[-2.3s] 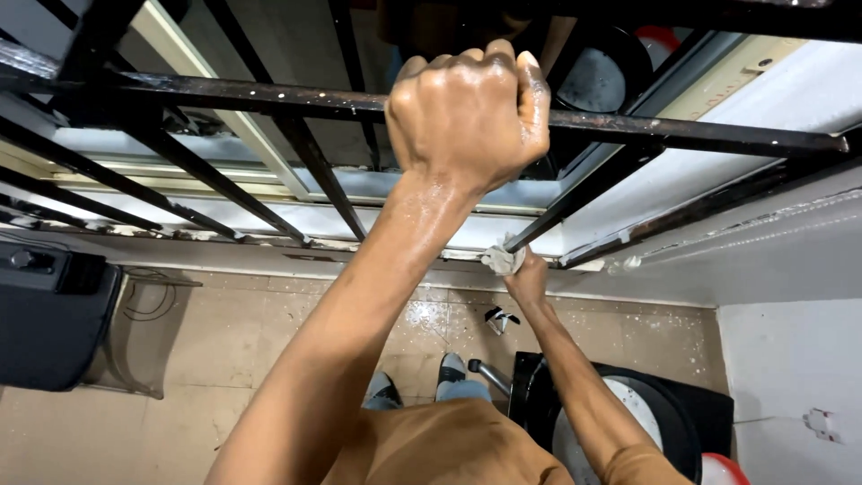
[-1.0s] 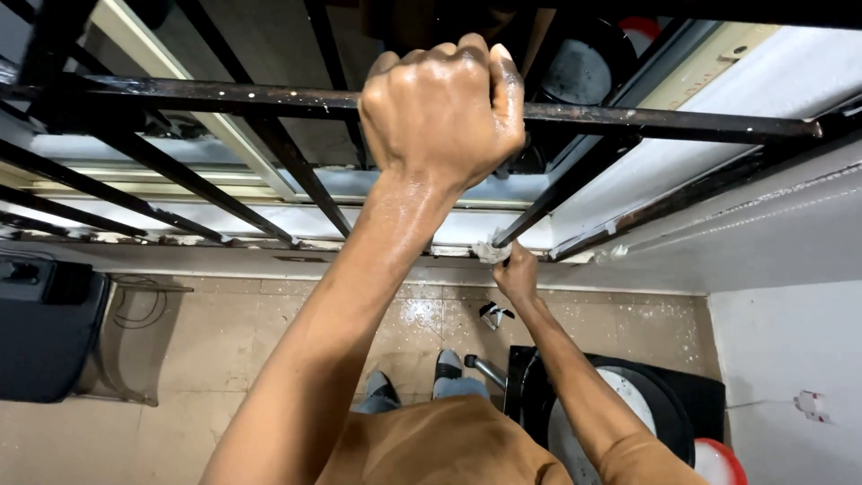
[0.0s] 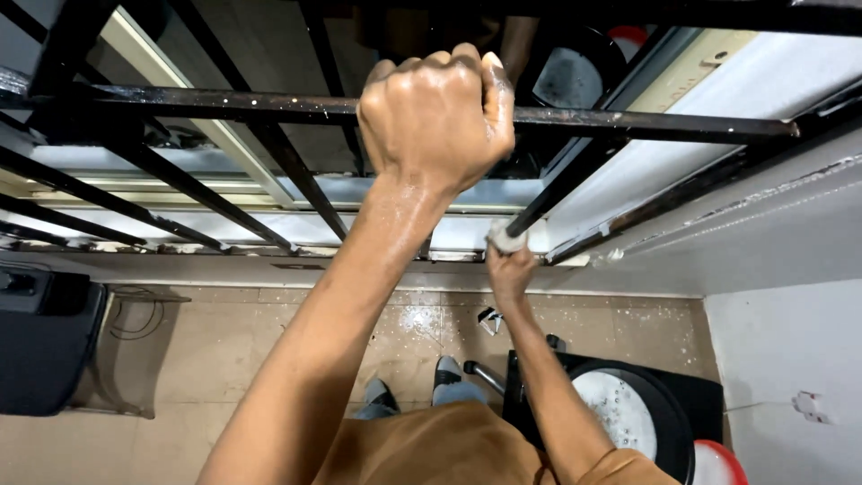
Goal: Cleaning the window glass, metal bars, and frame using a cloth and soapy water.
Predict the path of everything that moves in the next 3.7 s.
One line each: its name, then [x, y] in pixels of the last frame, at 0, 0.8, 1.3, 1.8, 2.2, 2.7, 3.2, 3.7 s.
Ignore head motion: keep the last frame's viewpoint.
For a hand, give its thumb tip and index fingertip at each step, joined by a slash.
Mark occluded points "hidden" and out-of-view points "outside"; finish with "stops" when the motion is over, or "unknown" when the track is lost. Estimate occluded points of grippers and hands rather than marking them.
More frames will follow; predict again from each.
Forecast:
small beige cleaning cloth: [506, 238] [542, 211] [567, 193] [545, 207] [620, 149] [615, 146] [543, 199] [523, 243]
right hand: [491, 235]/[506, 225] [527, 197]/[540, 193] [540, 187]/[551, 179] [531, 198]/[543, 189] [591, 136]/[604, 138] [586, 132]/[595, 131] [524, 199]/[536, 191] [509, 247]/[515, 246]

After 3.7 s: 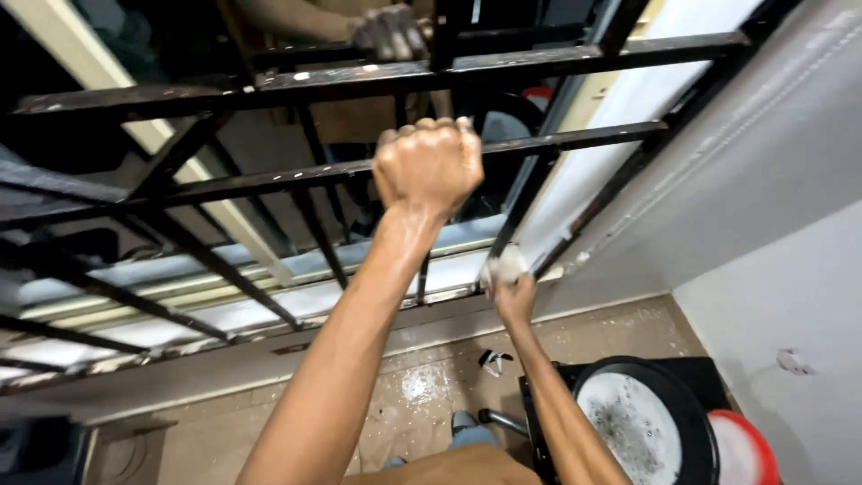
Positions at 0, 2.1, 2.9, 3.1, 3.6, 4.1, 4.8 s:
small beige cleaning cloth: [505, 267] [594, 468] [617, 459] [611, 451] [598, 471] [593, 467] outside
left hand: [463, 123]/[442, 144] [413, 164]/[416, 155] [591, 467]/[591, 464] [600, 462]/[594, 458] [606, 462]/[602, 467] [586, 463]/[581, 464] [599, 437]/[609, 451]
right hand: [495, 271]/[499, 270] [653, 484]/outside [600, 458]/[628, 449] [612, 477]/[628, 443] [624, 452]/[612, 454] [626, 474]/[633, 477] outside

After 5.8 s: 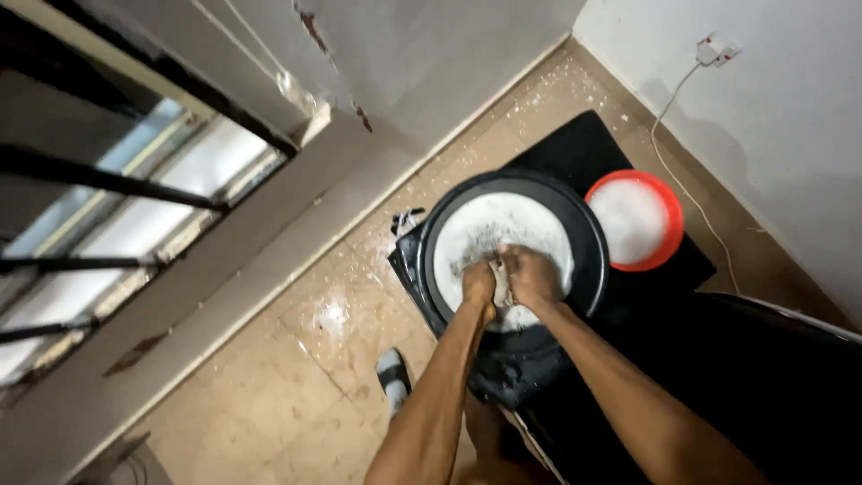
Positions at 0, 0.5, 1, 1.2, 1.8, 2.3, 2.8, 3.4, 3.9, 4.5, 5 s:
small beige cleaning cloth: [500, 283] [497, 258] [500, 262] [510, 263] [511, 254] [519, 255] [494, 251] [433, 235] [276, 219] [115, 127] [138, 152]
left hand: [472, 252]/[490, 251] [465, 263]/[457, 275] [464, 264]/[470, 270] [481, 260]/[491, 258] [498, 267]/[484, 263] [513, 269]/[508, 266] [476, 275]/[481, 251] [350, 262]/[355, 244] [219, 221]/[219, 207] [34, 170]/[31, 116] [34, 147]/[70, 147]
right hand: [500, 250]/[503, 252] [514, 263]/[535, 250] [528, 237]/[518, 237] [530, 246]/[527, 242] [527, 232]/[510, 220] [544, 221]/[502, 233] [530, 201]/[508, 221] [438, 239]/[438, 202] [249, 239]/[272, 196] [56, 124]/[31, 38] [61, 153]/outside

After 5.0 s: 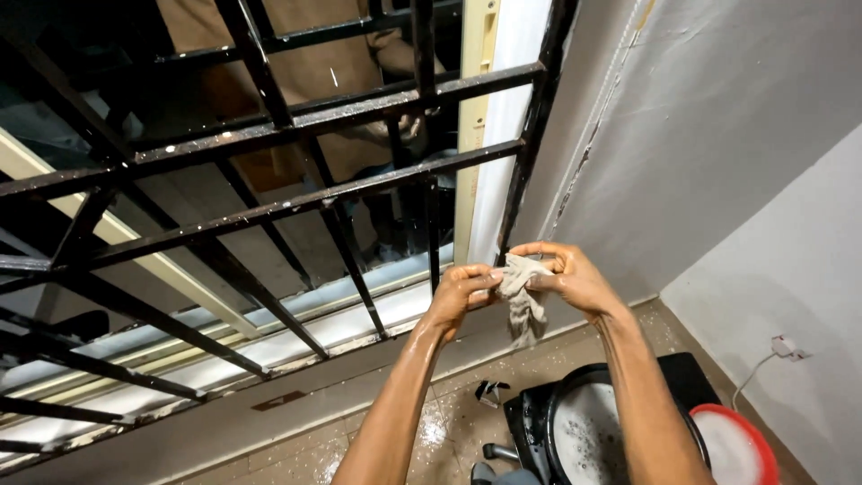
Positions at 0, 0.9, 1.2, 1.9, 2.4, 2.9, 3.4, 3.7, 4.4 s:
small beige cleaning cloth: [523, 294] [504, 288] [507, 270] [524, 171] [523, 184] [534, 168] [496, 268] [495, 282] [524, 171]
left hand: [495, 277]/[500, 282] [486, 262]/[458, 235] [487, 255]/[462, 225] [501, 191]/[491, 154] [479, 174]/[489, 164] [480, 168]/[465, 161] [454, 177]/[462, 144] [454, 175]/[463, 144] [452, 164]/[460, 146]
right hand: [529, 286]/[513, 254] [537, 281]/[544, 250] [538, 275]/[538, 264] [509, 172]/[531, 166] [513, 184]/[529, 198] [529, 164]/[543, 169] [495, 262]/[511, 274] [493, 279]/[508, 287] [524, 163]/[533, 174]

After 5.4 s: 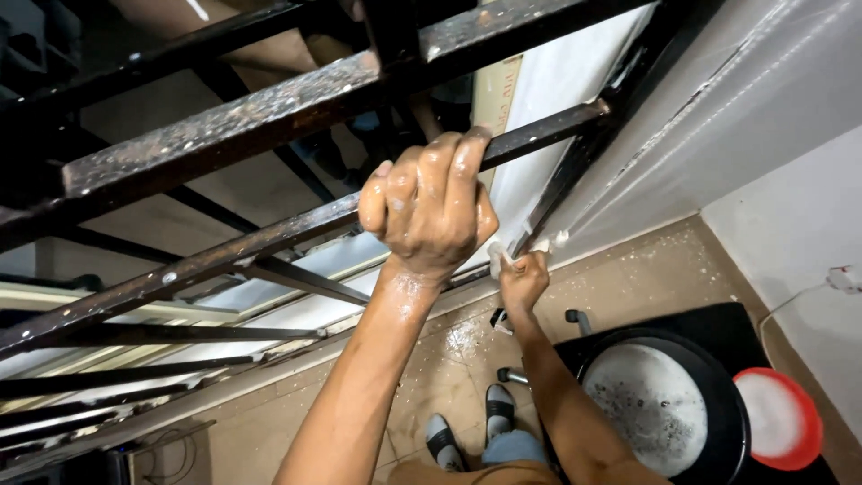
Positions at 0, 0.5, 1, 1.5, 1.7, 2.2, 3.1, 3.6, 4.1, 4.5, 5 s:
small beige cleaning cloth: [502, 256] [507, 262] [505, 259] [508, 274] [511, 276] [510, 274] [564, 187] outside [713, 10] outside hidden
left hand: [450, 166]/[478, 130] [456, 168]/[482, 130] [466, 165]/[490, 129] [469, 187]/[493, 144] [464, 187]/[490, 147] [470, 185]/[492, 144] [487, 186]/[498, 139] [488, 190]/[502, 139] [487, 175]/[499, 131] [488, 171]/[495, 108] [483, 152]/[491, 92]
right hand: [500, 255]/[517, 271] [501, 267]/[517, 274] [501, 259]/[519, 273] [504, 269]/[520, 267] [522, 273]/[526, 271] [519, 271]/[526, 272] [596, 158]/[603, 174] outside [747, 18]/outside outside unknown

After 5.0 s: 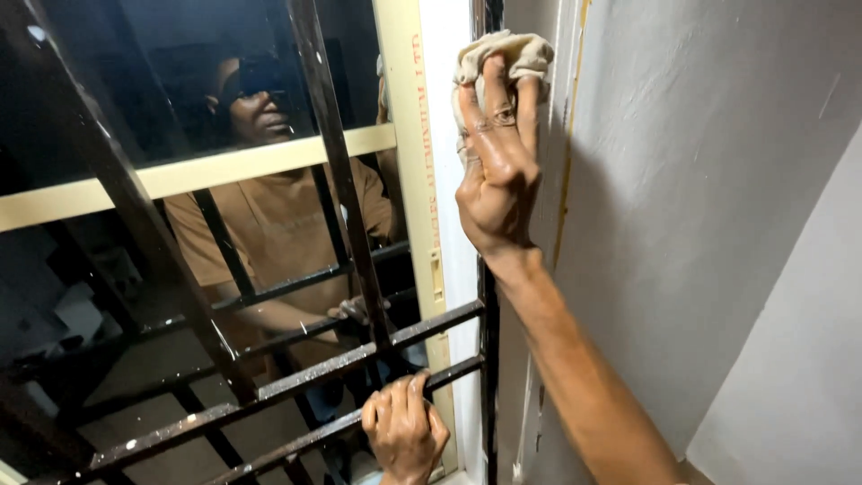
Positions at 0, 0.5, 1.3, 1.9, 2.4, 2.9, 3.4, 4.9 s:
small beige cleaning cloth: [501, 61] [493, 271] [499, 281] [503, 287] [504, 338] [501, 423] [503, 479] outside
left hand: [426, 403]/[423, 371] [419, 391]/[422, 362] [424, 399]/[420, 365] [435, 413]/[430, 380] [436, 420]/[433, 390] [430, 416]/[430, 390] stops
right hand: [471, 127]/[464, 88] [491, 294]/[502, 271] outside [508, 320]/[501, 293] [488, 333]/[507, 342] [494, 424]/[510, 433] [489, 470]/outside outside

